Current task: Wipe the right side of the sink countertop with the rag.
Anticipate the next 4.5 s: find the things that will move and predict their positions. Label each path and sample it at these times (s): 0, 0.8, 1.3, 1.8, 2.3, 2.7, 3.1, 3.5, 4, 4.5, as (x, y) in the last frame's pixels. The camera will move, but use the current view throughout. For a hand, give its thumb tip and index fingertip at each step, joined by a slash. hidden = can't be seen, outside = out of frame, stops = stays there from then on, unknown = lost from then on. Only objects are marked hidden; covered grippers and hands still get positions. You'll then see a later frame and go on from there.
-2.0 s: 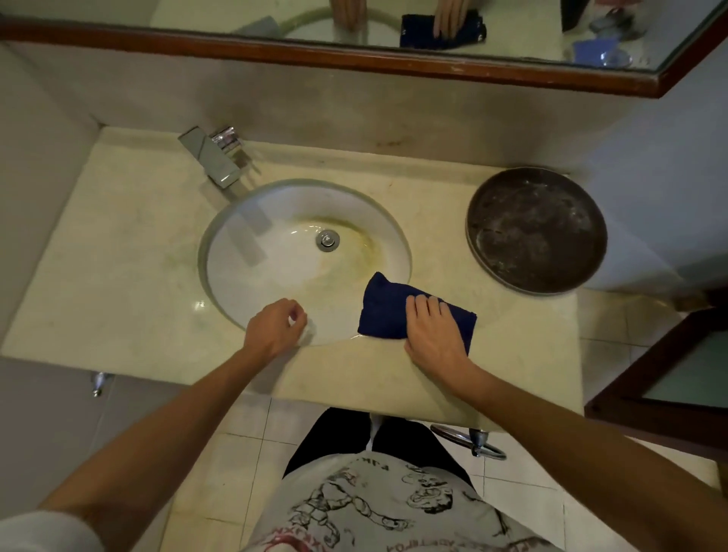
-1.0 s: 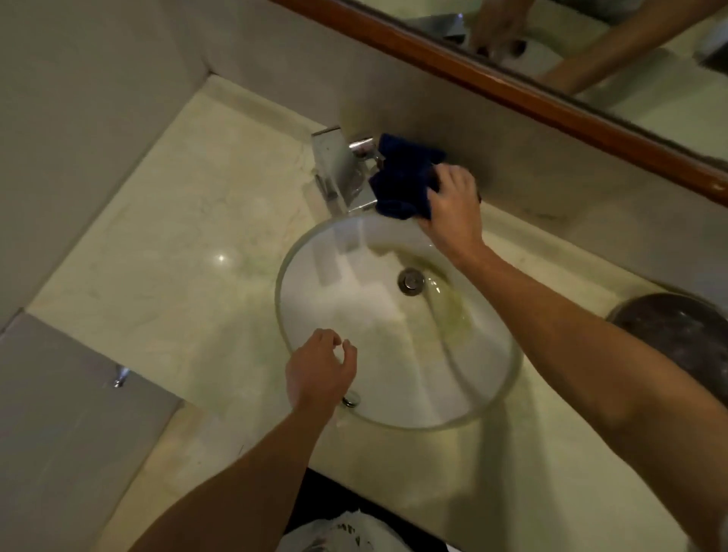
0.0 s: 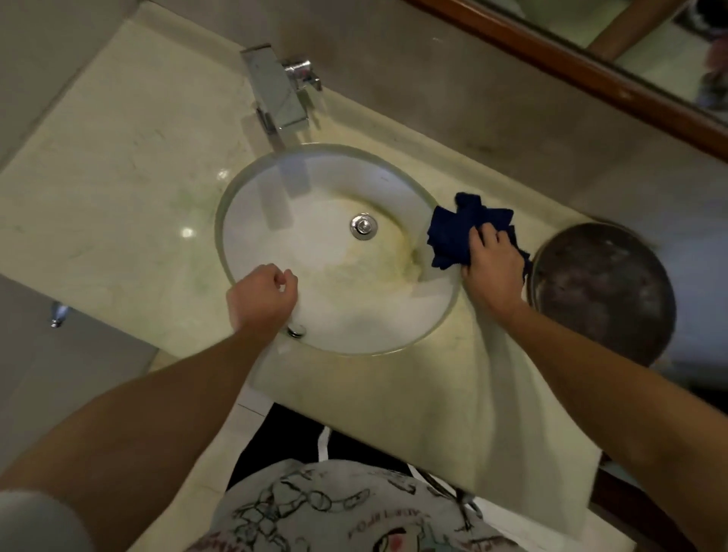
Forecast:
dark blue rag: (469, 233) (443, 309) (431, 292) (442, 296) (437, 345) (283, 339) (202, 215) (232, 153) (285, 284) (249, 218)
left hand: (284, 273)/(278, 291) (285, 272)/(283, 291) (306, 264)/(305, 275) (362, 271)/(360, 277) (235, 256)/(245, 254) (172, 237)/(185, 234) (142, 236)/(151, 230) (183, 245)/(188, 238) (182, 250)/(187, 242) (188, 252)/(190, 242)
right hand: (473, 270)/(479, 238) (444, 280)/(449, 280) (441, 275)/(439, 261) (445, 281)/(447, 277) (420, 355)/(433, 342) (258, 359)/(281, 326) (202, 239)/(205, 204) (230, 174)/(238, 148) (298, 288)/(296, 278) (247, 213)/(247, 203)

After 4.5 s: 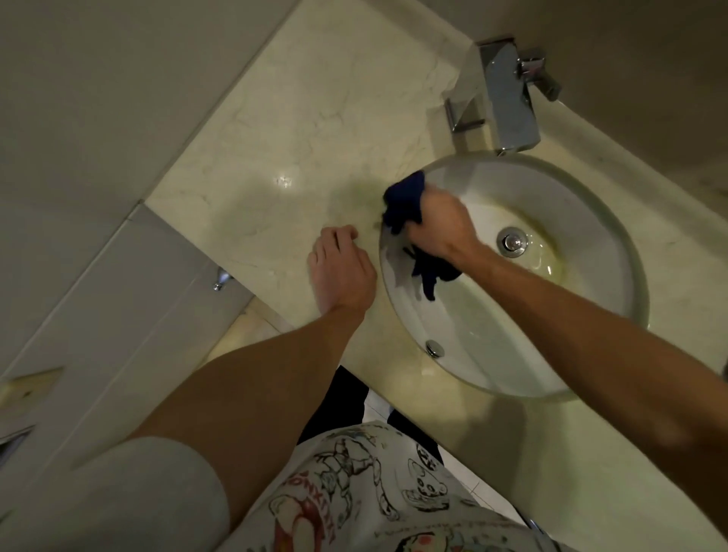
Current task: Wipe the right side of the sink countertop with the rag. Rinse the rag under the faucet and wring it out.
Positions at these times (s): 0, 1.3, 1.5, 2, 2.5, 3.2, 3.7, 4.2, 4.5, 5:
dark blue rag: (414, 225) (600, 276) (597, 333) (498, 355) (419, 313) (439, 237) (466, 230) (485, 206) (481, 218) (501, 226)
left hand: (352, 252)/(351, 240) (352, 253)/(352, 239) (353, 253)/(350, 238) (348, 251)/(347, 238) (350, 253)/(350, 239) (350, 250)/(353, 235) (514, 241)/(483, 224) (492, 199)/(490, 200) (495, 223)/(497, 225) (496, 195)/(498, 201)
right hand: (415, 221)/(415, 207) (636, 281)/(636, 258) (635, 355)/(639, 340) (528, 381)/(530, 365) (435, 326)/(432, 318) (439, 251)/(444, 237) (457, 278)/(466, 245) (485, 254)/(488, 244) (479, 261)/(477, 239) (568, 95)/(582, 91)

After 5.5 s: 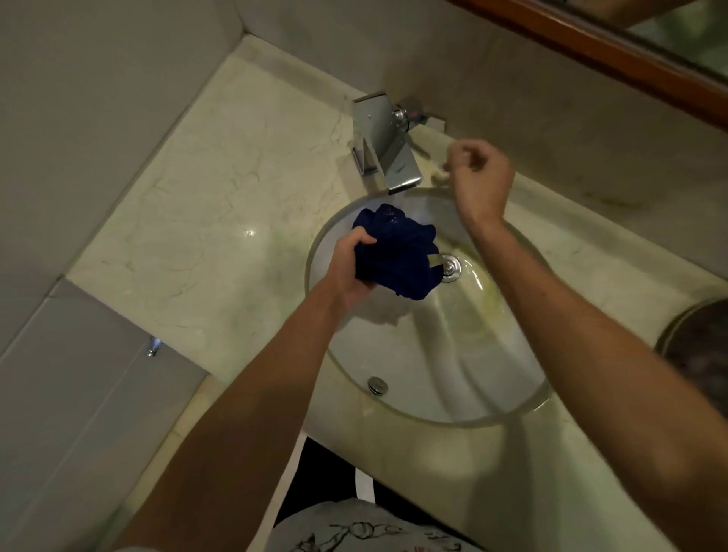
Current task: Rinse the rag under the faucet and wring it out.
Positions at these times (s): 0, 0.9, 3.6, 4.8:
dark blue rag: (397, 252) (428, 237) (439, 292) (457, 284)
left hand: (378, 242)/(393, 235) (425, 263)/(417, 218) (448, 249)/(449, 271) (457, 252)/(458, 256)
right hand: (452, 148)/(446, 154) (415, 228)/(418, 225) (437, 291)/(397, 301) (450, 306)/(434, 302)

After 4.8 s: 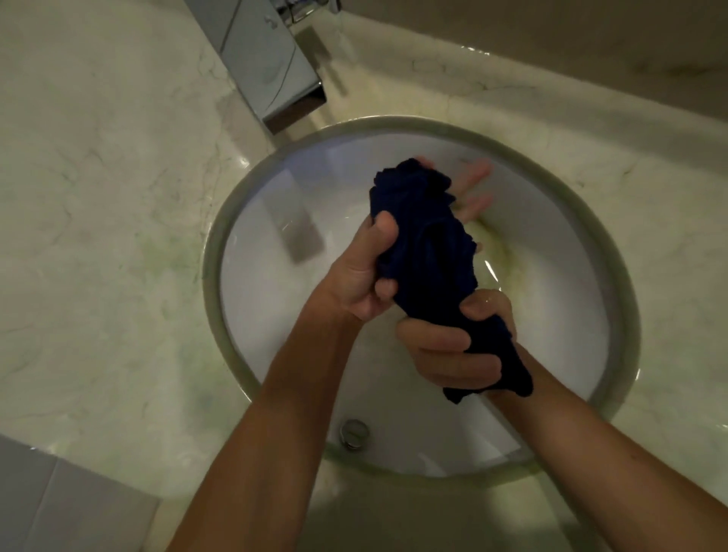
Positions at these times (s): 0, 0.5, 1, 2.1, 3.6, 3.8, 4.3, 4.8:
dark blue rag: (438, 273) (410, 277) (429, 281) (394, 288) (394, 304) (391, 310) (406, 284) (463, 219)
left hand: (426, 218)/(436, 219) (429, 240)/(421, 236) (403, 205)/(419, 213) (396, 247)/(389, 248) (420, 248)/(412, 257) (411, 260)/(405, 260) (393, 220)/(370, 222) (466, 213)/(490, 236)
right hand: (431, 318)/(401, 316) (393, 298)/(397, 297) (434, 345)/(398, 315) (409, 312)/(419, 283) (396, 352)/(416, 327) (398, 352)/(415, 318) (436, 314)/(453, 275) (453, 288)/(514, 227)

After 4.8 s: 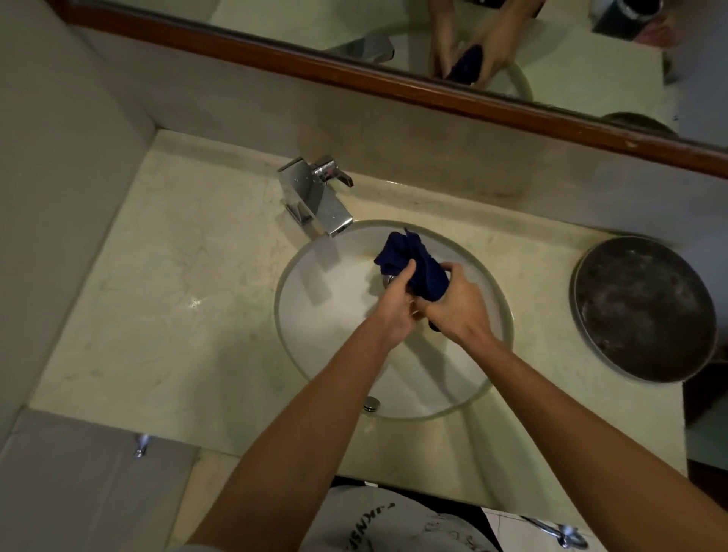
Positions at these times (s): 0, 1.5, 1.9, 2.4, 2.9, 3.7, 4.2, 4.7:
dark blue rag: (415, 267) (438, 286) (446, 297) (422, 277) (429, 272) (425, 281) (382, 199) (393, 184)
left hand: (416, 265)/(430, 275) (427, 304)/(426, 268) (406, 283)/(425, 278) (404, 259)/(411, 268) (400, 268)/(394, 259) (402, 266)/(398, 263) (373, 206)/(357, 183) (394, 182)/(386, 175)
right hand: (415, 299)/(438, 269) (449, 281)/(426, 279) (449, 283)/(432, 298) (476, 246)/(426, 266) (444, 278)/(453, 263) (446, 270)/(449, 267) (385, 190)/(394, 194) (398, 179)/(399, 182)

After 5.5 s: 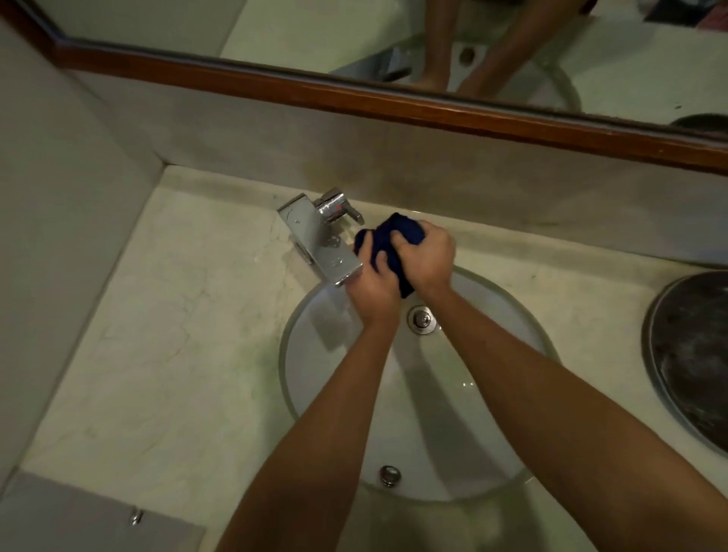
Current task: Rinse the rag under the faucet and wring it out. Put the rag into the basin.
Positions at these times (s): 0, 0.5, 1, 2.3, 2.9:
dark blue rag: (390, 245) (277, 297) (331, 382) (602, 435) outside
left hand: (381, 255)/(365, 237) (266, 304)/(251, 287) (306, 382)/(306, 357) (577, 426)/(565, 391) outside/(698, 402)
right hand: (396, 234)/(401, 234) (279, 283)/(286, 291) (339, 366)/(340, 369) (617, 431)/(625, 431) outside

